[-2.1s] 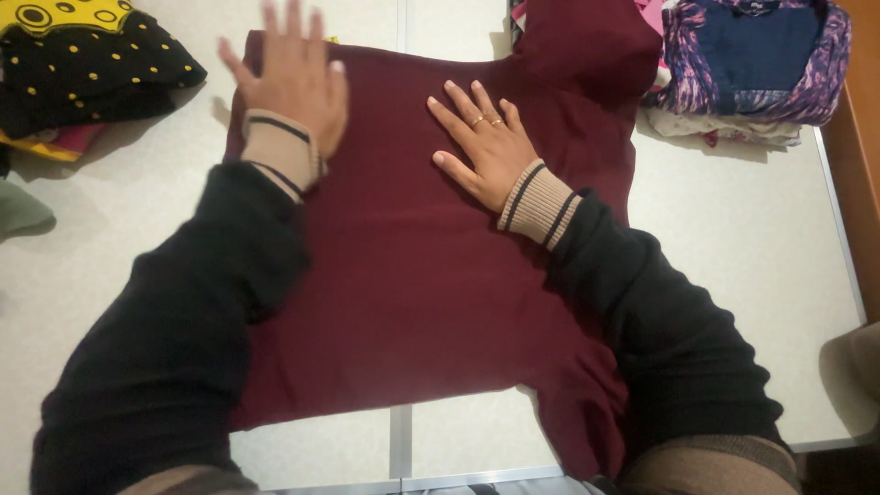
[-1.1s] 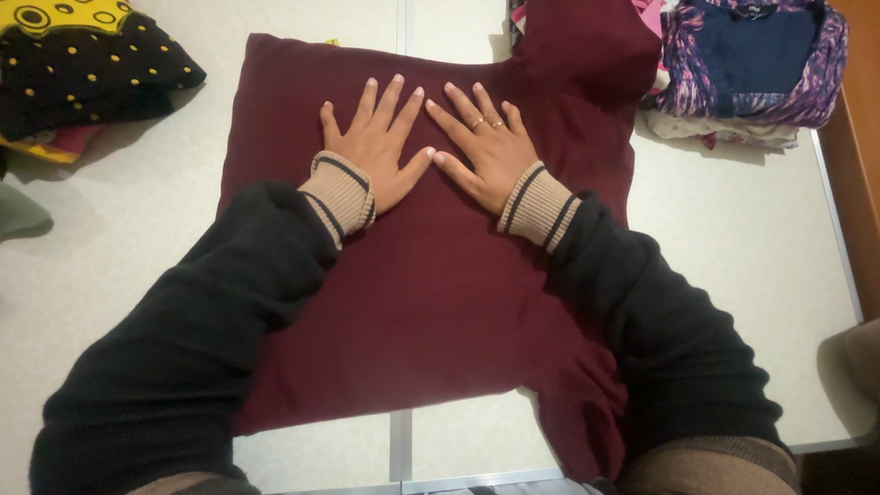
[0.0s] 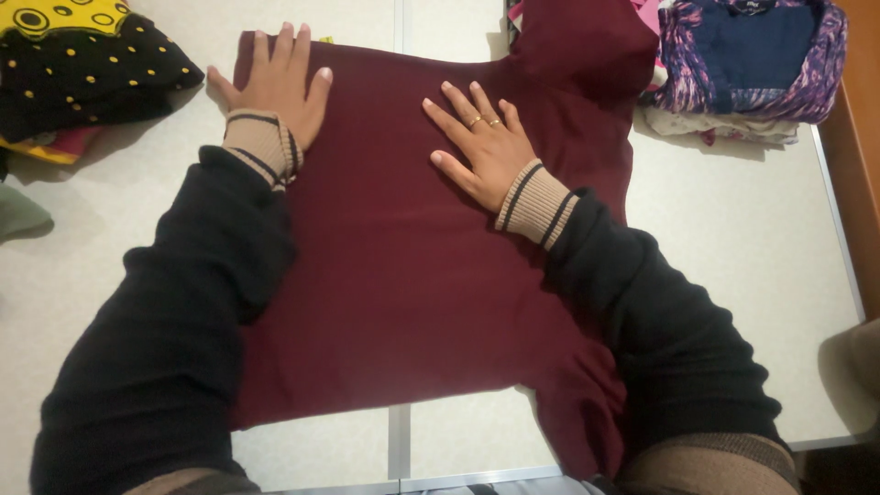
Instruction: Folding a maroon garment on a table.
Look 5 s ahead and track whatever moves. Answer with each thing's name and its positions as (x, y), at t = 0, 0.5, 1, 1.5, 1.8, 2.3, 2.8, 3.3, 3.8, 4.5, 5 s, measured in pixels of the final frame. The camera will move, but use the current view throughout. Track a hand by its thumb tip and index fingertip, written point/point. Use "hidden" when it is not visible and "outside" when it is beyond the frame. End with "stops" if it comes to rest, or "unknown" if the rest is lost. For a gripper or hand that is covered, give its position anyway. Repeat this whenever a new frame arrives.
left hand: (321, 75)/(299, 27) (428, 153)/(429, 93) (430, 160)/(423, 90) (406, 122)/(392, 69) (320, 73)/(301, 28) (447, 160)/(431, 96) (392, 110)/(377, 60) (355, 54)/(351, 20) (403, 99)/(396, 61) (350, 105)/(382, 66) (343, 88)/(372, 53)
right hand: (434, 158)/(428, 104) (436, 157)/(435, 104) (438, 151)/(432, 102) (437, 154)/(431, 103) (437, 155)/(431, 103) (440, 155)/(436, 103) (439, 156)/(431, 104) (438, 155)/(431, 104) (440, 152)/(435, 105) (375, 263)/(405, 243) (412, 214)/(414, 221)

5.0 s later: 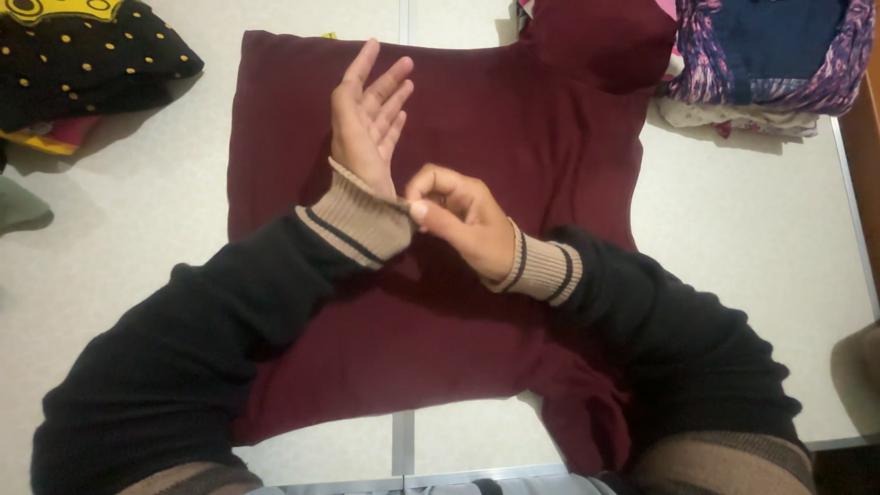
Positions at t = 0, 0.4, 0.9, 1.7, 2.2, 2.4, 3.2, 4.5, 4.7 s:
left hand: (342, 77)/(373, 39) (345, 67)/(392, 36) (434, 131)/(425, 69) (350, 69)/(321, 12) (450, 161)/(430, 88) (449, 166)/(429, 93) (323, 69)/(302, 19) (326, 66)/(301, 18) (417, 113)/(393, 48)
right hand: (414, 209)/(416, 216) (399, 256)/(397, 232) (445, 151)/(440, 93) (439, 155)/(435, 100) (449, 139)/(450, 86) (464, 125)/(472, 72) (434, 164)/(432, 101) stops

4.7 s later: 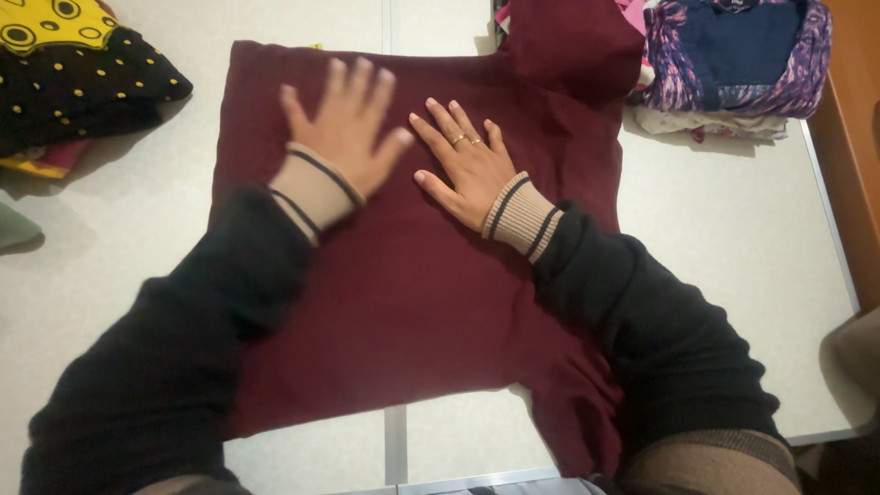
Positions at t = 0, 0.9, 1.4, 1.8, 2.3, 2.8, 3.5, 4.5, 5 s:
left hand: (400, 129)/(376, 69) (425, 164)/(414, 103) unknown
right hand: (421, 178)/(417, 118) (424, 176)/(423, 117) (423, 177)/(422, 117) (425, 178)/(421, 117) (420, 179)/(417, 118) (423, 176)/(424, 118) (421, 178)/(417, 118) (427, 168)/(431, 107) (428, 168)/(432, 110)

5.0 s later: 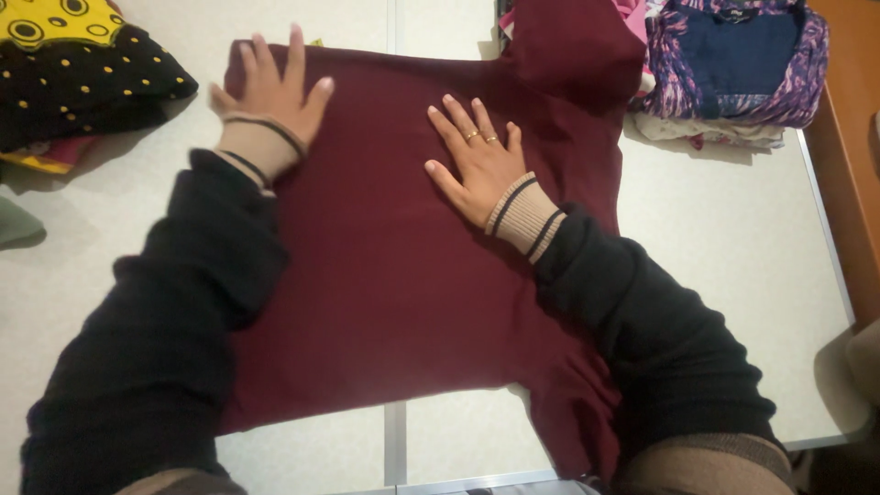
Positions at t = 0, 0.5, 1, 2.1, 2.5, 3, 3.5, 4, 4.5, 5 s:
left hand: (330, 82)/(296, 31) (452, 186)/(450, 123) (378, 109)/(370, 69) (438, 194)/(440, 120) (438, 192)/(440, 120) (345, 102)/(329, 49) (371, 106)/(349, 41) (435, 183)/(429, 114) (335, 105)/(319, 53) (416, 240)/(412, 171)
right hand: (430, 168)/(435, 110) (431, 169)/(434, 107) (429, 168)/(436, 110) (430, 168)/(436, 107) (431, 168)/(436, 108) (430, 168)/(435, 109) (431, 167)/(436, 109) (431, 166)/(440, 105) (431, 166)/(445, 104) (436, 232)/(431, 169)

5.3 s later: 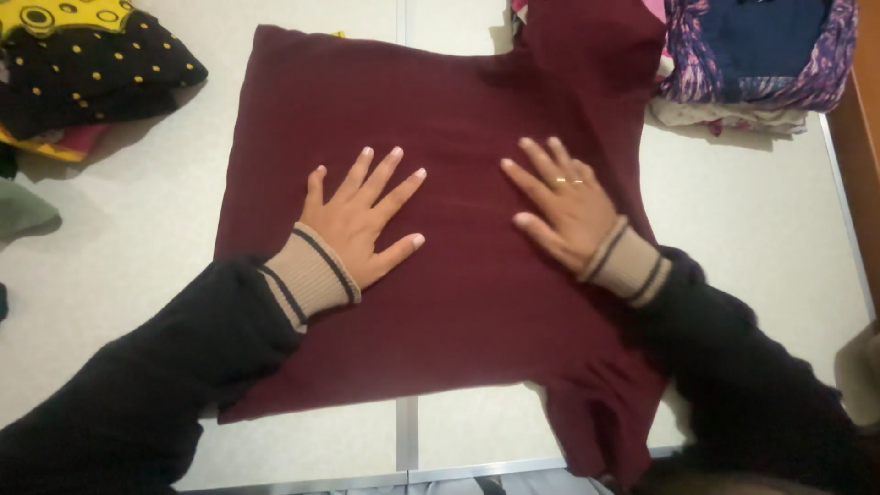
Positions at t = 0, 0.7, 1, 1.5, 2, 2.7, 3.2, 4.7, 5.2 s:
maroon shirt: (439, 226) (439, 226) (439, 226) (439, 226) (438, 221) (436, 181) stops
left hand: (415, 243)/(416, 173) (371, 253)/(370, 185) (282, 324)/(286, 260) (233, 436)/(228, 389) (210, 382)/(218, 361) (245, 170)/(249, 160) (238, 180)/(259, 171) stops
right hand: (518, 219)/(507, 162) (569, 199)/(560, 149) (605, 271)/(597, 234) (646, 447)/(629, 395) (706, 393)/(698, 391) (667, 160)/(640, 143) (636, 179)/(632, 156) (638, 179)/(627, 171) (636, 179)/(625, 171)

